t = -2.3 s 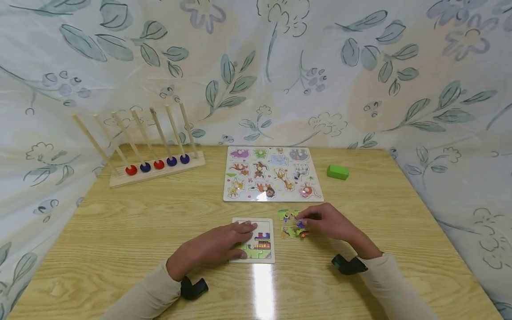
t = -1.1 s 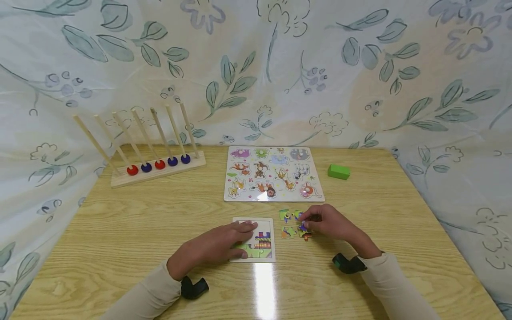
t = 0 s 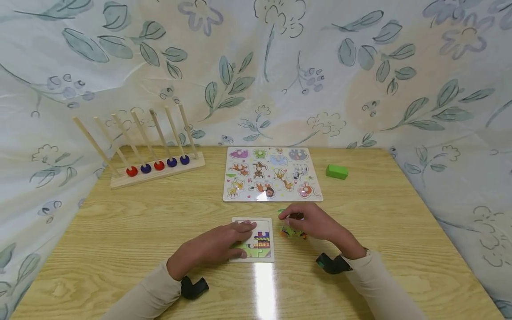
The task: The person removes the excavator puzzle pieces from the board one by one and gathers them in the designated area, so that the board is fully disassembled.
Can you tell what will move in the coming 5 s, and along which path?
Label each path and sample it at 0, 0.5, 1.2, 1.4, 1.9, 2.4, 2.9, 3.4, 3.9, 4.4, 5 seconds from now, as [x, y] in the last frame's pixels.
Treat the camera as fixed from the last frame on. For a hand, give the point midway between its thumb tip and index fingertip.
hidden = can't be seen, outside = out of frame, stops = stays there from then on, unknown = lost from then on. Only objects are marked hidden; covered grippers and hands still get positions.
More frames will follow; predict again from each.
purple and red excavator puzzle piece: [262, 237] [262, 237] [262, 236] [262, 236] [262, 237] [265, 236] [281, 230] [299, 229] [311, 229] stops
right hand: [284, 222] [266, 228] [262, 233] [261, 233] [259, 236] [262, 232] [280, 225] [300, 224] [314, 224] [316, 228] [315, 223]

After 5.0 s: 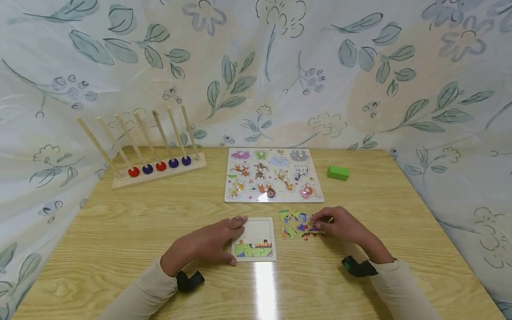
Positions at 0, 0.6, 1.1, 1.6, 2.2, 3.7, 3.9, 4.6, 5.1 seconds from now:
green corner puzzle piece with blue patch: [241, 250] [241, 250] [241, 250] [241, 250] [241, 250] [243, 248] [243, 248] [255, 247] [276, 240]
right hand: [317, 224] [311, 219] [289, 224] [270, 233] [253, 242] [246, 243] [245, 245] [257, 240] [278, 232]

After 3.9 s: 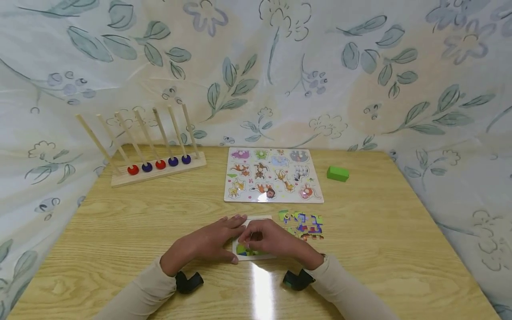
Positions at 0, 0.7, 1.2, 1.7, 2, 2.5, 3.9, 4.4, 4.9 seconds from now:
green corner puzzle piece with blue patch: [242, 248] [253, 246] [274, 240] [286, 241] [288, 246] [289, 247] stops
right hand: [244, 245] [255, 239] [277, 232] [288, 236] [289, 240] [290, 241] [263, 237] [259, 242] [260, 243]

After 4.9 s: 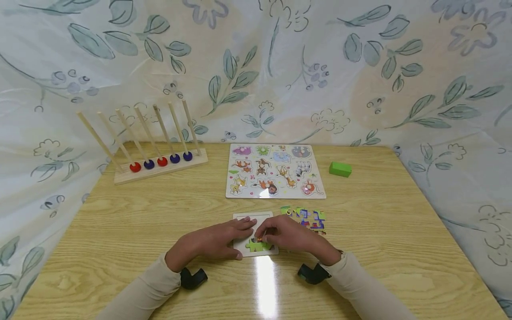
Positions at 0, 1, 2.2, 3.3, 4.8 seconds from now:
green edge puzzle piece: [255, 246] [255, 246] [293, 239] [306, 245] hidden
right hand: [261, 240] [258, 242] [296, 236] [309, 238] [269, 238]

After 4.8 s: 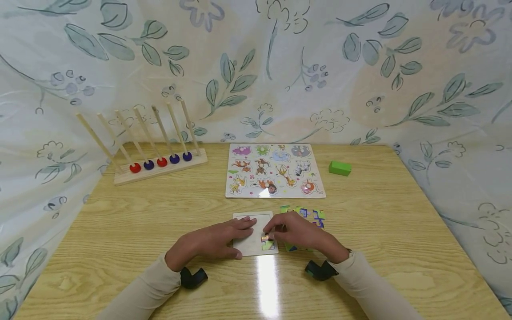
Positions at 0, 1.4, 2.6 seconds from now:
green and orange corner puzzle piece: [268, 243] [275, 238] [321, 236]
right hand: [268, 237] [276, 232] [322, 230]

